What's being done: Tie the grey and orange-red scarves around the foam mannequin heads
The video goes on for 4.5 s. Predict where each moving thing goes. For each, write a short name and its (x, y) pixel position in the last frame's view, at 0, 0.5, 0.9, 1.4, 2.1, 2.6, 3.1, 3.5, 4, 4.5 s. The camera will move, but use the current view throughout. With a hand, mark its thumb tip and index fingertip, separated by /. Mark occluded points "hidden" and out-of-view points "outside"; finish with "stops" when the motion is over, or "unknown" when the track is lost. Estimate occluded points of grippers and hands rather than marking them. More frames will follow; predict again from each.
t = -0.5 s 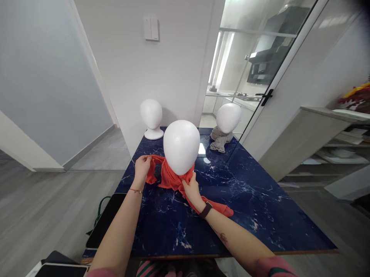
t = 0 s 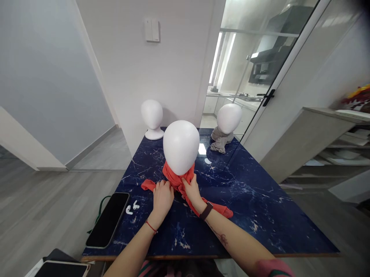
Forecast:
right hand: (183, 177)/(188, 175) (189, 184)/(187, 178) (181, 187)/(180, 188) (181, 184)/(177, 184) (180, 193)/(179, 185) (181, 187)/(181, 180) (183, 185)/(184, 179) (183, 182)/(185, 173) (184, 179)/(181, 181) (185, 181)/(185, 177)

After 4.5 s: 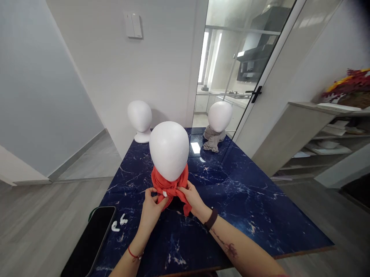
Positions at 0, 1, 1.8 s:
left hand: (168, 196)/(158, 192) (149, 189)/(150, 189) (153, 191)/(155, 194)
right hand: (177, 186)/(177, 183) (186, 187)/(190, 181) (192, 180)/(191, 182)

